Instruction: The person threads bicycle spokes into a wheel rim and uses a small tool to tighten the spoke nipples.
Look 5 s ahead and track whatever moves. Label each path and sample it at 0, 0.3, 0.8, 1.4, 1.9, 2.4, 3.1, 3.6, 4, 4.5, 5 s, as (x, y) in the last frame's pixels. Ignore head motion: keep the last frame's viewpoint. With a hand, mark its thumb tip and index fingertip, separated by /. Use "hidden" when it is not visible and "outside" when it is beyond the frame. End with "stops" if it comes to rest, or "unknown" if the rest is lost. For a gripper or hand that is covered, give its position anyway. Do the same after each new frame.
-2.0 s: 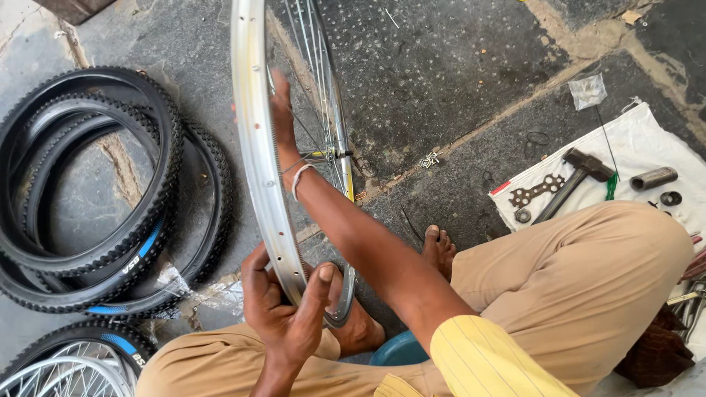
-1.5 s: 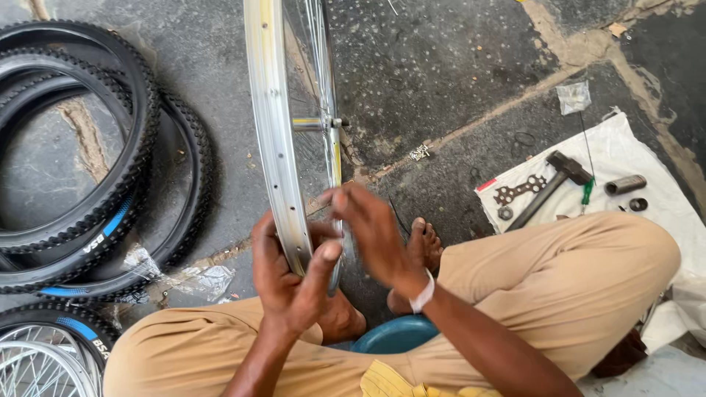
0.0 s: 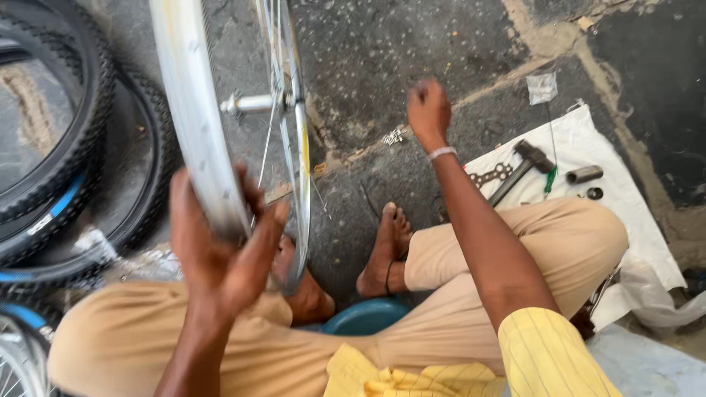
silver spoked bicycle wheel without tire: (252, 105) (256, 87) (252, 102) (216, 147) (213, 151) (250, 138) (281, 136) (249, 129) (284, 73) (276, 68) (259, 102)
left hand: (284, 202)/(239, 167) (295, 203)/(257, 185) (318, 195)/(284, 166) (309, 206)/(279, 177) (299, 204)/(279, 180) (211, 225)/(204, 189) (205, 242)/(198, 209) (284, 283)/(216, 250) (305, 157)/(275, 142) (332, 163)/(299, 141) (337, 157)/(313, 138)
right hand: (407, 94)/(412, 92) (406, 135)/(413, 129) (391, 55)/(383, 53) (260, 194)/(224, 158) (290, 163)/(298, 154) (249, 214)/(218, 205) (241, 245)/(217, 235) (377, 42)/(373, 39) (416, 145)/(421, 136) (412, 138)/(416, 135) (353, 77)/(342, 70)

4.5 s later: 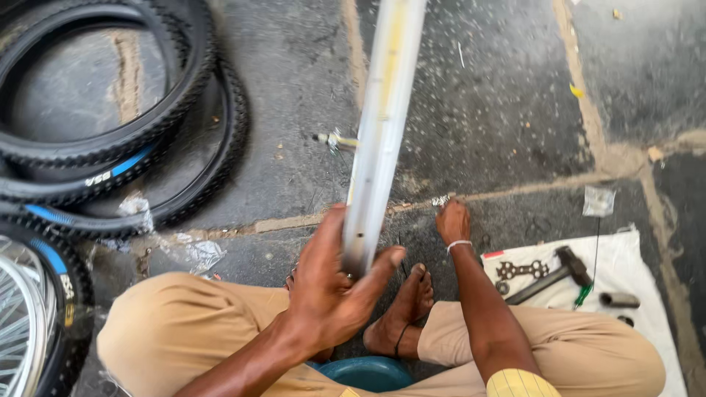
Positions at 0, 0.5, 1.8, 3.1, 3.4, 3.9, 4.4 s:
silver spoked bicycle wheel without tire: (370, 141) (341, 170) (327, 197) (339, 192) (346, 193) (360, 176) (385, 159)
left hand: (395, 255)/(367, 220) (406, 254)/(384, 223) (266, 295)/(255, 265) (229, 323)/(209, 283) (231, 325)/(212, 284) (289, 235)/(274, 190) (353, 261)/(333, 208)
right hand: (441, 209)/(446, 208) (451, 180)/(441, 169) (299, 279)/(273, 255) (266, 316)/(239, 288) (274, 315)/(247, 298) (394, 186)/(396, 182) (318, 169)/(330, 160)

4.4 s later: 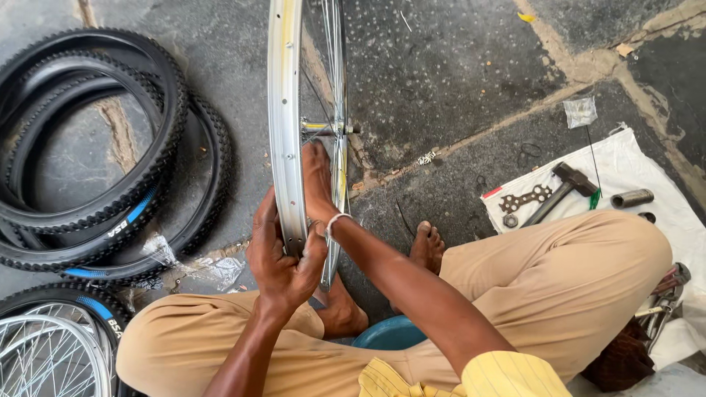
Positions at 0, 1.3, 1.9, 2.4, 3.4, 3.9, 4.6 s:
silver spoked bicycle wheel without tire: (312, 129) (310, 112) (300, 121) (297, 127) (282, 123) (266, 122) (243, 166)
left hand: (314, 229)/(276, 185) (316, 233)/(261, 193) (318, 225)/(275, 182) (315, 223)/(279, 188) (318, 201)/(280, 171) (327, 224)/(295, 194) (321, 220)/(301, 197)
right hand: (294, 160)/(302, 149) (274, 89)/(268, 80) (328, 180)/(338, 163) (313, 191)/(301, 191) (447, 174)/(454, 164) (448, 157)/(454, 149) (284, 216)/(261, 192)

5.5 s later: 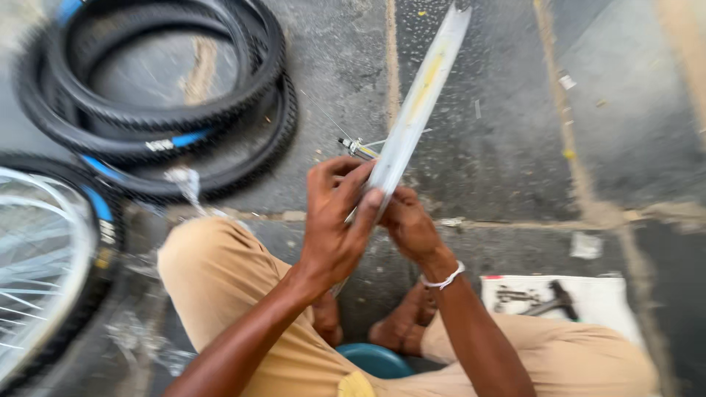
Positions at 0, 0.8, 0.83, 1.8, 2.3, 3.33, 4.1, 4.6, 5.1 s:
silver spoked bicycle wheel without tire: (392, 149) (410, 158) (411, 158) (424, 125) (417, 118) (415, 136) (402, 139) (391, 139) (383, 142)
left hand: (378, 197)/(373, 170) (334, 215)/(329, 185) (333, 215)/(327, 185) (421, 178)/(396, 160) (436, 199)/(413, 175) (439, 212)/(411, 202) (446, 204)/(427, 194) (447, 201)/(427, 187) (447, 206)/(436, 179)
right hand: (388, 190)/(369, 183) (335, 219)/(321, 209) (336, 223)/(325, 209) (453, 233)/(459, 227) (443, 224)/(447, 218) (450, 235)/(452, 229) (447, 233)/(450, 232) (462, 177)/(460, 159) (430, 189)/(424, 165)

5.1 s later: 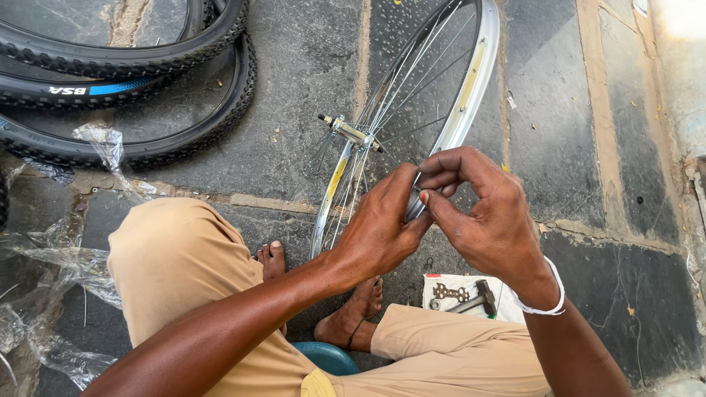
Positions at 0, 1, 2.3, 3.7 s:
silver spoked bicycle wheel without tire: (375, 135) (349, 149) (369, 149) (371, 144)
left hand: (434, 213)/(427, 183) (245, 224)/(228, 188) (247, 233)/(224, 187) (287, 201)/(274, 188)
right hand: (425, 195)/(423, 168) (276, 225)/(259, 200) (303, 234)/(277, 179) (325, 182)/(322, 158)

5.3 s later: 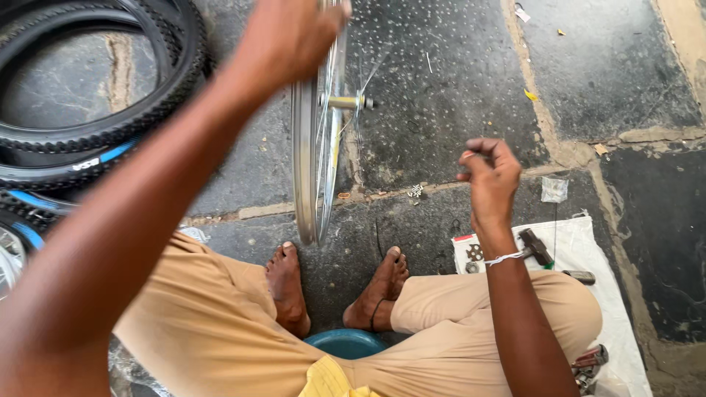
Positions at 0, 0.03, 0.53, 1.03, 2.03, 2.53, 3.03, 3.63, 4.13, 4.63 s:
silver spoked bicycle wheel without tire: (328, 107) (328, 106) (315, 130) (306, 130) (331, 139) (330, 119) (313, 114) (330, 114) (334, 118) (334, 110)
right hand: (465, 156)/(466, 146) (461, 159)/(463, 149) (387, 126)/(392, 131) (349, 163)/(343, 160) (372, 128)/(364, 119) (351, 180)/(355, 155) (343, 168)/(349, 160) (370, 142)/(372, 152) (366, 146)/(376, 149) (370, 133)/(374, 143)

